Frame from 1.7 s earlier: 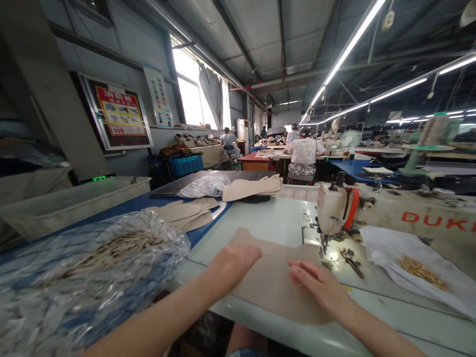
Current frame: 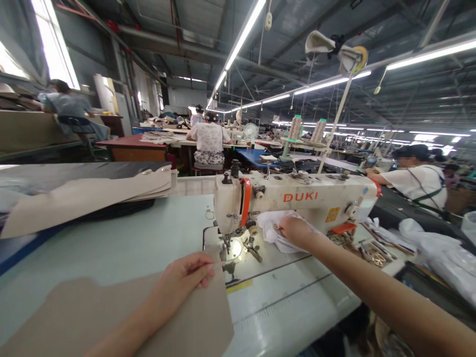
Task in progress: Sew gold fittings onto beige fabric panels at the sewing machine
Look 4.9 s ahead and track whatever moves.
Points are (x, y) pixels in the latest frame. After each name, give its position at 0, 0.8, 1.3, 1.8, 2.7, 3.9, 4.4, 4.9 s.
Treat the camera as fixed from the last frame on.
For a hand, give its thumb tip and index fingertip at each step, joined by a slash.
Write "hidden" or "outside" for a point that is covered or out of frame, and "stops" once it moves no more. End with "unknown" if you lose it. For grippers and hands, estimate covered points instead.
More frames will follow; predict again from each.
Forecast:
small beige fabric strip: hidden hidden hidden hidden (216, 268) (212, 275) (208, 270) (207, 279)
left hand: (215, 266)/(213, 272) (215, 267)/(212, 274) (214, 267)/(211, 273) (216, 272)/(216, 269) (215, 272)/(214, 274) (218, 277)/(212, 278) (209, 258)/(209, 267) (212, 282)/(208, 280)

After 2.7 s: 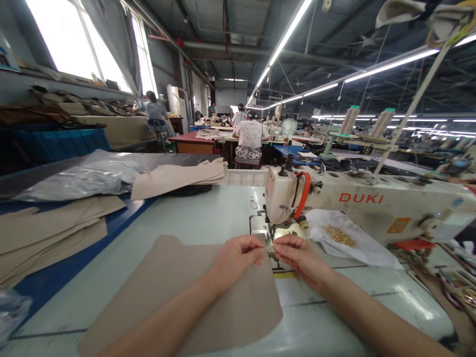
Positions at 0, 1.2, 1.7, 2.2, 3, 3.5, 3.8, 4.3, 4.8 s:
left hand: (265, 252)/(263, 254) (269, 256)/(262, 256) (262, 238)/(260, 246) (264, 259)/(260, 257) (259, 256)/(254, 255) (263, 253)/(258, 250) (259, 253)/(257, 251) (262, 254)/(262, 256) (255, 249)/(258, 241)

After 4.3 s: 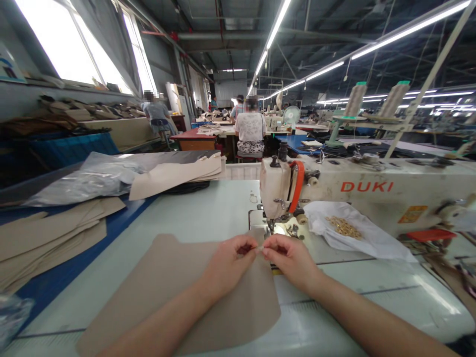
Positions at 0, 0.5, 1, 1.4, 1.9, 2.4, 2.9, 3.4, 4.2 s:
left hand: (258, 251)/(258, 253) (252, 246)/(255, 237) (248, 262)/(254, 250) (258, 250)/(260, 259) (256, 249)/(260, 257) (257, 250)/(261, 258) (258, 249)/(261, 258) (260, 249)/(260, 257) (262, 249)/(262, 258)
right hand: (263, 252)/(263, 255) (272, 251)/(271, 255) (264, 253)/(267, 257) (266, 250)/(268, 256) (270, 247)/(266, 252) (272, 256)/(270, 260) (286, 283)/(277, 279) (268, 278)/(265, 278) (267, 277)/(263, 277)

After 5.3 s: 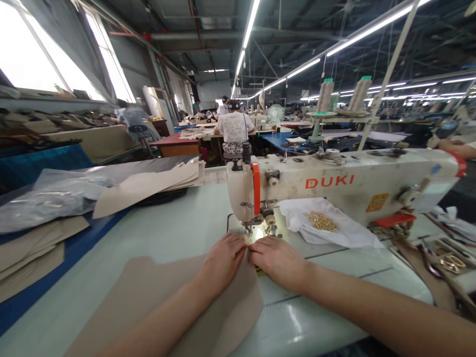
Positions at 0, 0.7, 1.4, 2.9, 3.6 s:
beige fabric panel: (173, 307) (186, 281) (183, 287) (183, 283) (160, 328)
left hand: (246, 247)/(250, 251) (248, 236)/(251, 240) (248, 238)/(252, 240) (245, 241)/(251, 238) (230, 266)/(240, 258)
right hand: (253, 264)/(253, 265) (254, 252)/(252, 251) (254, 253)/(252, 252) (253, 255)/(251, 256) (244, 276)/(239, 277)

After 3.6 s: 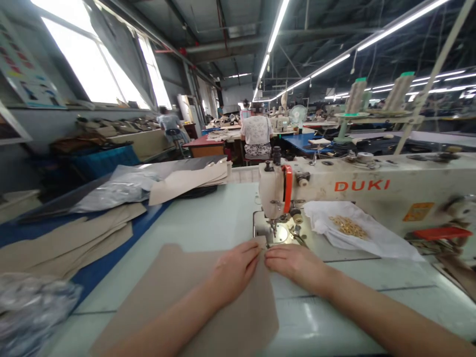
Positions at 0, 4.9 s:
left hand: (255, 256)/(263, 251) outside
right hand: (268, 267)/(263, 268) (238, 297)/(232, 265)

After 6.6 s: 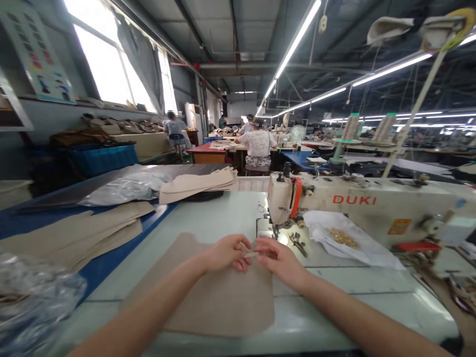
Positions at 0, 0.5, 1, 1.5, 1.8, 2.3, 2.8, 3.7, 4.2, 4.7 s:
beige fabric panel: (205, 288) (205, 288) (218, 265) (213, 272) stops
small beige fabric strip: (251, 254) (257, 246) (255, 237) (253, 230) (250, 228) (252, 231) (255, 232) (266, 245) (267, 248) (267, 250)
left hand: (251, 258)/(250, 251) (258, 246)/(257, 246) (254, 238)/(251, 239) (252, 233)/(250, 234) (248, 231)/(248, 232) (248, 233)/(249, 235) (250, 235)/(253, 237) (261, 246)/(264, 250) (266, 249)/(266, 251) (268, 251)/(264, 251)
right hand: (256, 258)/(253, 244) (259, 247)/(258, 247) (263, 309)/(256, 274) (327, 233)/(320, 233) (329, 227)/(325, 229) (329, 227)/(323, 225) (321, 245)/(322, 241) (275, 242)/(273, 244) (273, 246)/(269, 248) (271, 250)/(272, 251)

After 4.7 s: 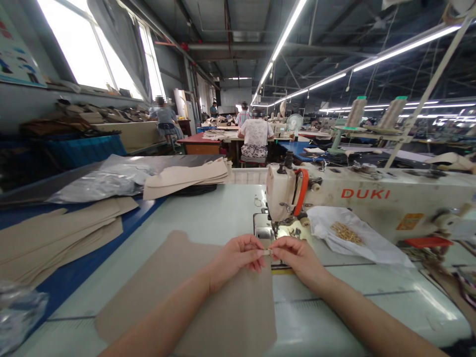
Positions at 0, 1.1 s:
small gold ring fitting: (270, 252) (259, 254)
left hand: (268, 254)/(263, 252) (256, 257)/(256, 256)
right hand: (271, 252)/(272, 253) (262, 260)/(263, 251)

